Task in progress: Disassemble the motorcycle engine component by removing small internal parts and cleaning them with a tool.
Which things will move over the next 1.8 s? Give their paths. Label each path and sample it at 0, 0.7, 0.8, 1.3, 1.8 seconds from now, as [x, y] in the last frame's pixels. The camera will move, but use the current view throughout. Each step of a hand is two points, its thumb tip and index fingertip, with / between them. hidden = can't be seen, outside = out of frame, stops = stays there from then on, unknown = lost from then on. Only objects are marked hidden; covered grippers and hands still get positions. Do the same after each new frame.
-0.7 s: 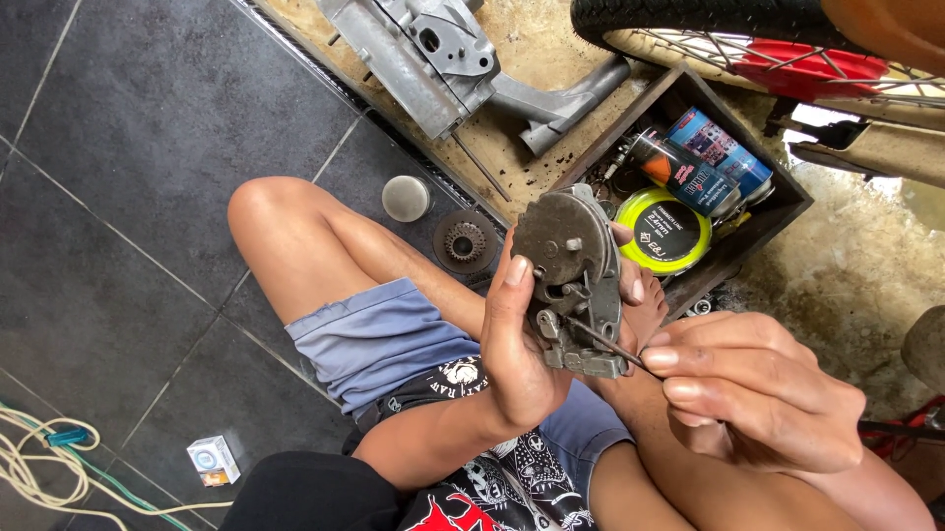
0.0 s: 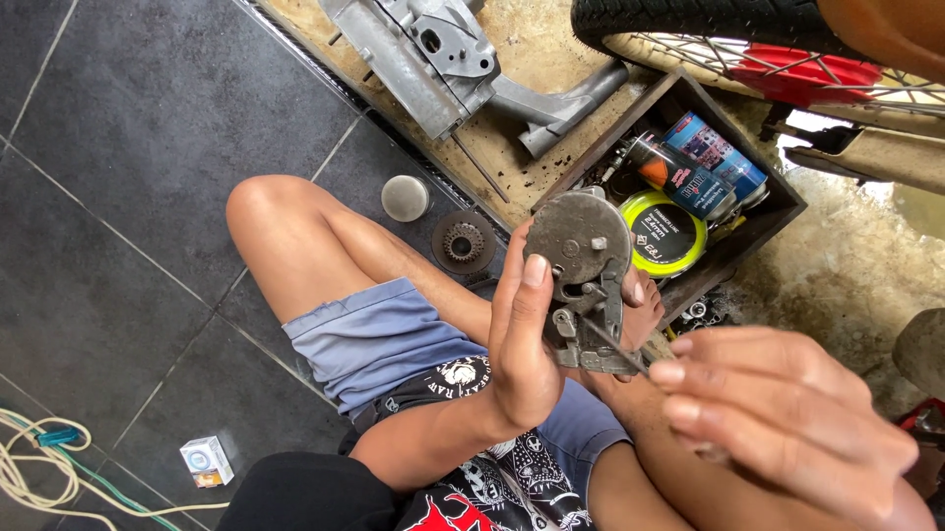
round grey metal engine component: [583, 280] [570, 290] [571, 290] [555, 276] [557, 287]
thin metal screwdriver tool: [623, 353] [588, 366] [587, 366] [642, 404] [614, 352]
left hand: [530, 263]/[544, 213] [518, 282]/[541, 216] [519, 282]/[543, 215] [508, 262]/[545, 214] [516, 269]/[602, 244]
right hand: [705, 460]/[668, 405] [645, 476]/[606, 429] [643, 488]/[614, 426] [671, 488]/[667, 451] [679, 401]/[668, 373]

